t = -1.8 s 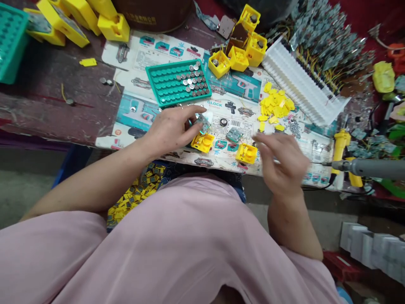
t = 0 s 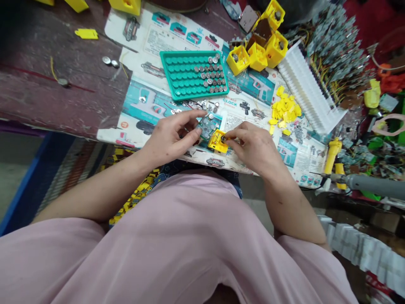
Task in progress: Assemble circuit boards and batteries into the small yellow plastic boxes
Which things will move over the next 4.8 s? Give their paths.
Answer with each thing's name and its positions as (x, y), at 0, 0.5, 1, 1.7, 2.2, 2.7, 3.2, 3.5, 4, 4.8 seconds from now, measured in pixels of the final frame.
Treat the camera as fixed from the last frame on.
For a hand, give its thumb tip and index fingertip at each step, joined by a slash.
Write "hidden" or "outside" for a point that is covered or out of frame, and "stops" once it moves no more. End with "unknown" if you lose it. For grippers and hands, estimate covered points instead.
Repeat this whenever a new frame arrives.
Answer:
green circuit board with LED: (206, 128) (208, 129) (210, 130) hidden hidden (207, 134) (226, 123) (228, 124) (227, 126) (223, 129)
left hand: (202, 133)/(208, 116) (203, 135)/(211, 119) (204, 135)/(213, 120) (218, 151)/(230, 121) (218, 150)/(231, 122) (201, 139)/(202, 127) (212, 127)/(220, 124) (212, 132)/(222, 121) (229, 133)/(230, 106) (220, 133)/(227, 111)
right hand: (227, 141)/(222, 139) (229, 140)/(225, 140) (229, 141)/(226, 142) (228, 141)/(226, 140) (231, 141)/(228, 144) (229, 143)/(229, 132) (228, 128)/(225, 138) (226, 131)/(226, 138) (225, 133)/(225, 141) (227, 123)/(221, 129)

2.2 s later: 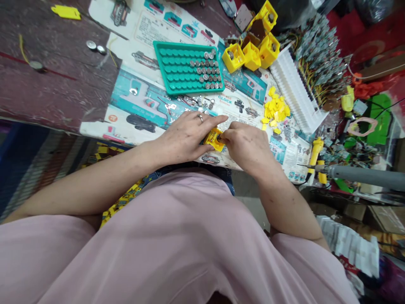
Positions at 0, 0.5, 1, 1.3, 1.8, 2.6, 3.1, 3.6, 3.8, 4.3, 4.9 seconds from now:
green circuit board with LED: hidden (202, 131) (223, 120) (224, 121) (224, 122) (219, 125) (206, 120) (210, 126) (212, 128) (216, 133) hidden
left hand: (214, 147)/(227, 119) (197, 135)/(198, 123) (209, 123)/(216, 120) (208, 128)/(219, 117) (226, 129)/(226, 103) (216, 129)/(224, 107) (211, 128)/(207, 109) (214, 146)/(235, 108) (215, 146)/(233, 104) (215, 147)/(232, 116) (241, 134)/(227, 139)
right hand: (227, 138)/(223, 142) (226, 140)/(225, 129) (226, 124)/(221, 135) (223, 128)/(222, 135) (223, 130)/(221, 138) (225, 119)/(218, 126) (223, 139)/(222, 139) (222, 136)/(222, 128) (221, 131)/(217, 130) (233, 129)/(233, 132) (241, 138)/(232, 128)

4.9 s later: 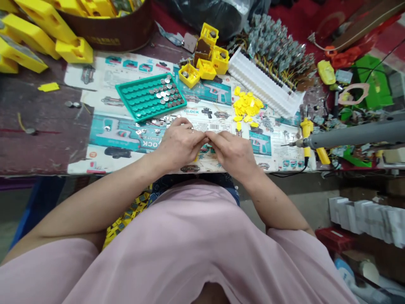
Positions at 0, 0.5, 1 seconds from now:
small round black buzzer: hidden (234, 133) (233, 141)
left hand: (208, 138)/(201, 146) (195, 132)/(197, 138) (192, 135)/(192, 137)
right hand: (213, 141)/(203, 134) (226, 137)/(229, 130) (366, 228)/(352, 213)

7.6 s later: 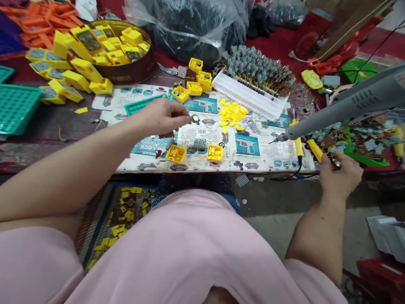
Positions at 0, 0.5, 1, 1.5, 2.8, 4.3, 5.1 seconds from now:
yellow soldering iron: (297, 139) (297, 139) (297, 139) (297, 139) (354, 181) (264, 130) (230, 145)
small round black buzzer: (196, 119) (190, 126) hidden hidden (190, 126) (190, 126) (196, 126)
left hand: (190, 123)/(188, 127) (198, 127)/(184, 125) (201, 147)/(200, 138) (202, 144)/(198, 138) (227, 158)/(231, 151) (182, 126)/(180, 129) (193, 128)/(191, 134)
right hand: (324, 155)/(329, 147) (309, 146)/(317, 142) (327, 146)/(323, 142) (315, 147)/(312, 146) (298, 192)/(307, 181) (260, 121)/(261, 108) (222, 150)/(225, 133)

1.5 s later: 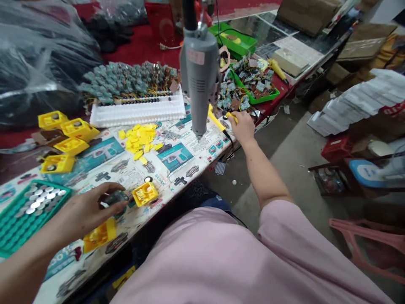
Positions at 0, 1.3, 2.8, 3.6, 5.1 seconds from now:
yellow soldering iron: (216, 121) (225, 160) (141, 161) (137, 190) (136, 207)
small round black buzzer: hidden (100, 190) (100, 190) (108, 183) (105, 192)
left hand: (126, 198)/(122, 191) (145, 202)/(153, 185) (88, 198)/(95, 198) (103, 190)/(110, 195) (100, 202)/(108, 206)
right hand: (230, 115)/(230, 114) (214, 187)/(209, 177) (132, 154)/(130, 136) (142, 194)/(121, 183) (135, 211)/(127, 210)

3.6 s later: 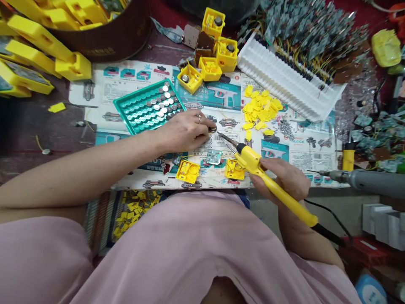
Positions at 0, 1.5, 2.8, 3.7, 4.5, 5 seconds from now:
yellow soldering iron: (266, 179) (251, 188) (256, 188) (254, 187) (251, 186) (276, 181)
small round black buzzer: (213, 129) (206, 135) stops
left hand: (210, 134)/(205, 139) (201, 141)/(199, 147) (199, 142)/(196, 146) (198, 142)/(197, 147) (197, 142)/(195, 147) (197, 123)/(195, 127)
right hand: (250, 175)/(261, 162) (234, 183)/(238, 183) (236, 181)/(243, 183) (235, 179)/(239, 181) (230, 180)/(237, 181) unknown

